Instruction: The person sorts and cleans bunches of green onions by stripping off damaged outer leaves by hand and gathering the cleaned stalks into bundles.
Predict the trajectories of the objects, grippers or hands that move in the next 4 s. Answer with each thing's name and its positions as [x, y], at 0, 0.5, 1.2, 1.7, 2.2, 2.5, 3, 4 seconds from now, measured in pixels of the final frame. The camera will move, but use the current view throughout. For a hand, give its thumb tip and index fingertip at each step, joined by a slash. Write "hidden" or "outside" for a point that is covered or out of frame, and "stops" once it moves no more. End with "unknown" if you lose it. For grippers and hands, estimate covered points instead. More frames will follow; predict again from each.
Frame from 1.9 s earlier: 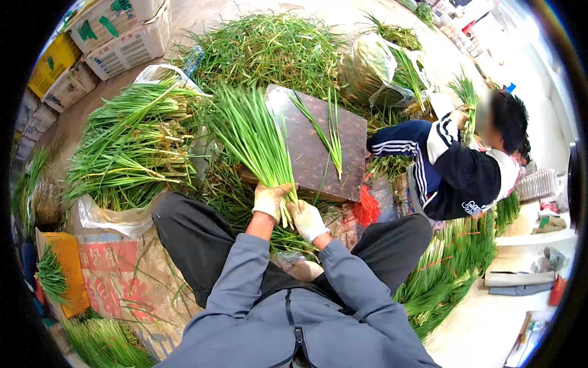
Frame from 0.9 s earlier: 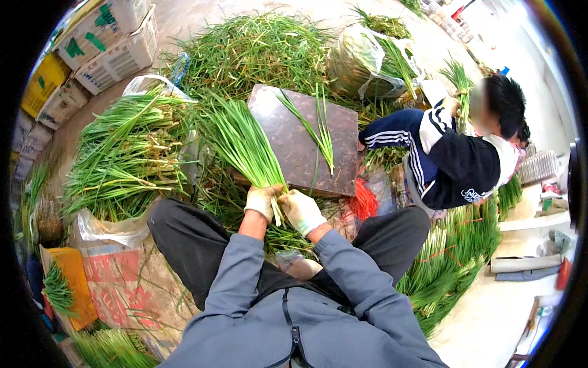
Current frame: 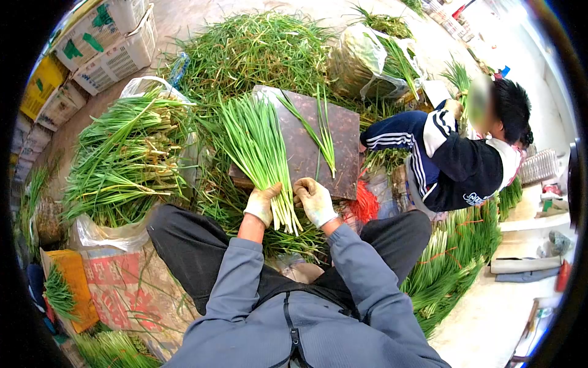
bunch of green onions: [262, 155] [260, 155] [258, 152] [253, 149] [254, 155] [260, 159] [242, 158] [288, 139]
small sprig of green onion stalks: [324, 143] [324, 143] [326, 144] [295, 149] [281, 167] hidden hidden hidden
left hand: [280, 185]/[279, 177] [278, 185]/[277, 177] [280, 194]/[279, 181] [279, 179]/[274, 175] [278, 185]/[275, 175] [284, 193]/[279, 179] [272, 183]/[263, 170] [299, 209]/[298, 185]
right hand: [297, 189]/[296, 187] [303, 177]/[302, 176] [332, 174]/[340, 170] [306, 185]/[308, 184] [291, 207]/[290, 207] [287, 206]/[289, 205] [300, 237]/[306, 234] [307, 198]/[303, 170]

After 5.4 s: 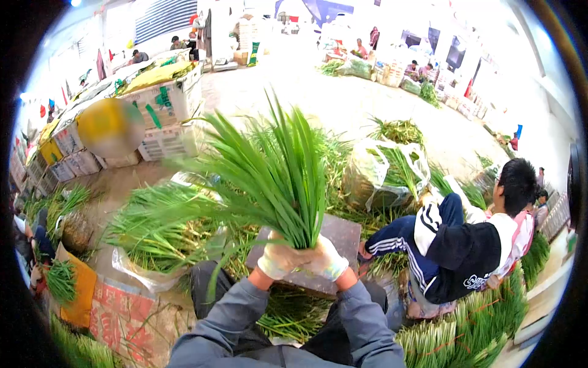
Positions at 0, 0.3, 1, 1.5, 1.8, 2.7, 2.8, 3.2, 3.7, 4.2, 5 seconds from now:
bunch of green onions: [280, 189] [304, 237] [204, 233] [209, 247] [208, 245] [206, 245] [209, 244] [209, 244] [220, 251] [220, 253] [215, 254]
left hand: [318, 260]/[310, 232] [312, 251]/[309, 239] [202, 223]/[201, 214] [209, 235]/[209, 227] [217, 239]/[215, 231] [210, 242]/[209, 232] [214, 244]/[213, 232] [217, 246]/[217, 232] [207, 241]/[212, 233] [205, 241]/[211, 235] [202, 243]/[207, 234]
right hand: [294, 257]/[295, 231] [303, 254]/[301, 244] [310, 273]/[310, 269] [283, 288]/[282, 281] [261, 280]/[265, 280] [279, 270]/[279, 267] [274, 268]/[276, 262] [285, 261]/[284, 260] [289, 277]/[286, 274] [294, 290]/[293, 285] [315, 257]/[313, 253]

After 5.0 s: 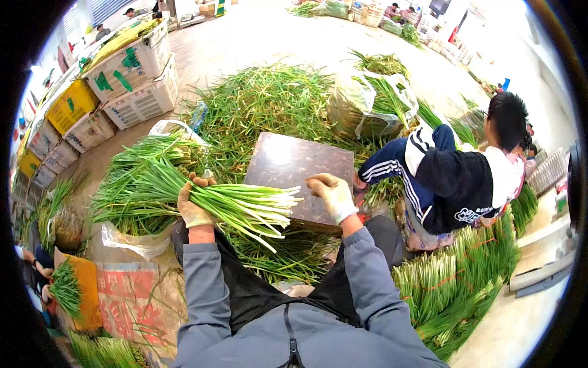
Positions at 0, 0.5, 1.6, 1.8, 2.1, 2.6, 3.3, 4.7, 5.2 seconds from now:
bunch of green onions: [204, 195] [205, 198] [199, 194] [201, 194] [200, 195] [195, 198] [189, 197] [199, 204] [192, 198]
left hand: [188, 184]/[192, 174] [189, 184]/[193, 175] [183, 185]/[186, 176] [185, 185]/[189, 176] [186, 185]/[189, 176] [181, 185]/[186, 176] [170, 188]/[176, 181] stops
right hand: [313, 180]/[311, 177] [317, 178]/[315, 178] [312, 233]/[308, 232] [287, 211]/[287, 207] [296, 211]/[294, 212] [331, 198]/[330, 201] [313, 241]/[307, 228] [273, 229]/[271, 228] [303, 230]/[306, 221]

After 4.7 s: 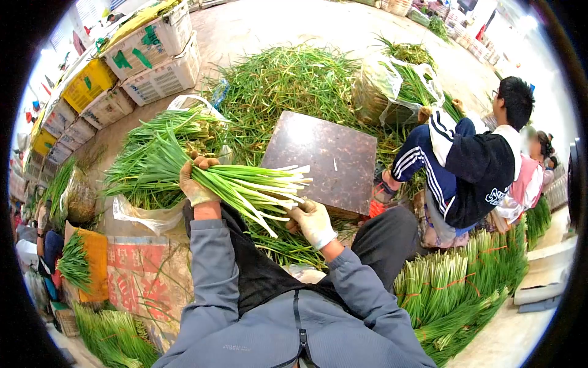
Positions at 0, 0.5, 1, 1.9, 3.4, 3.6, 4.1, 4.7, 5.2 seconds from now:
bunch of green onions: [213, 178] [207, 173] [286, 132] [329, 182] [319, 179] [319, 178] [313, 185] [320, 179] [319, 182]
bent green onion leaf: hidden hidden hidden hidden [368, 103] [364, 100] [331, 168] hidden hidden
left hand: [187, 162]/[193, 152] [183, 159]/[189, 151] [301, 131]/[298, 131] [326, 220]/[330, 223] [318, 236]/[317, 231] [319, 233]/[318, 230] [303, 216]/[319, 224] [320, 232]/[321, 228] [304, 228]/[304, 224]
right hand: [289, 209]/[287, 208] [320, 213]/[324, 204] [290, 197]/[294, 169] [326, 211]/[323, 209] [381, 97]/[381, 97] [381, 91]/[380, 91] [345, 163]/[344, 160] [298, 198]/[294, 198] [302, 157]/[303, 148]

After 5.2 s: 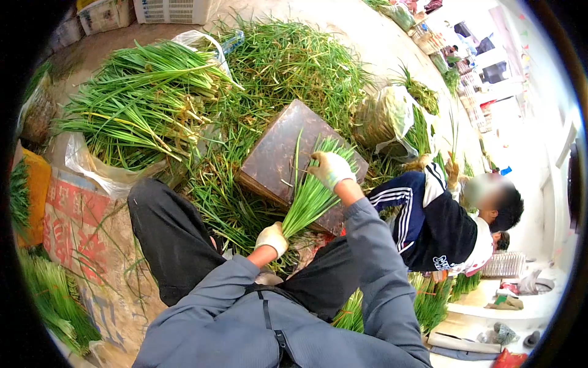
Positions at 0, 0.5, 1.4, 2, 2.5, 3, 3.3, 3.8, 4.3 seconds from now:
bunch of green onions: [312, 195] [317, 189] [326, 198] [324, 193] [301, 190] [299, 191] [302, 190] [298, 187] [298, 186]
left hand: [283, 237]/[282, 231] [282, 238]/[279, 232] [287, 241]/[286, 231] [297, 243]/[299, 230] [289, 230]/[292, 228] [284, 235]/[284, 225] [285, 228]/[290, 225] [290, 239]/[293, 227] [287, 233]/[291, 230]
right hand: [312, 169]/[314, 158] [355, 129]/[352, 129] [267, 205]/[271, 192] [291, 204]/[293, 197] [296, 223]/[291, 220] [296, 224]/[297, 218] [302, 221]/[295, 217] [299, 224]/[306, 215] [310, 202]/[311, 196]

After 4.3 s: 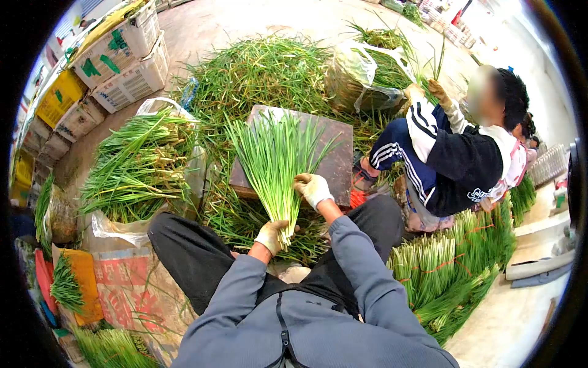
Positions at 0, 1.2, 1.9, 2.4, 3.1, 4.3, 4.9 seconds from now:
left hand: [286, 220]/[291, 217] [276, 212]/[288, 211] [285, 216]/[291, 215] [299, 232]/[298, 223] [294, 233]/[293, 228] stops
right hand: [295, 183]/[295, 178] [297, 211]/[303, 215] [297, 208]/[290, 209] [295, 207]/[294, 202] [295, 171]/[297, 168] [293, 187]/[296, 188] [236, 250]/[232, 246]

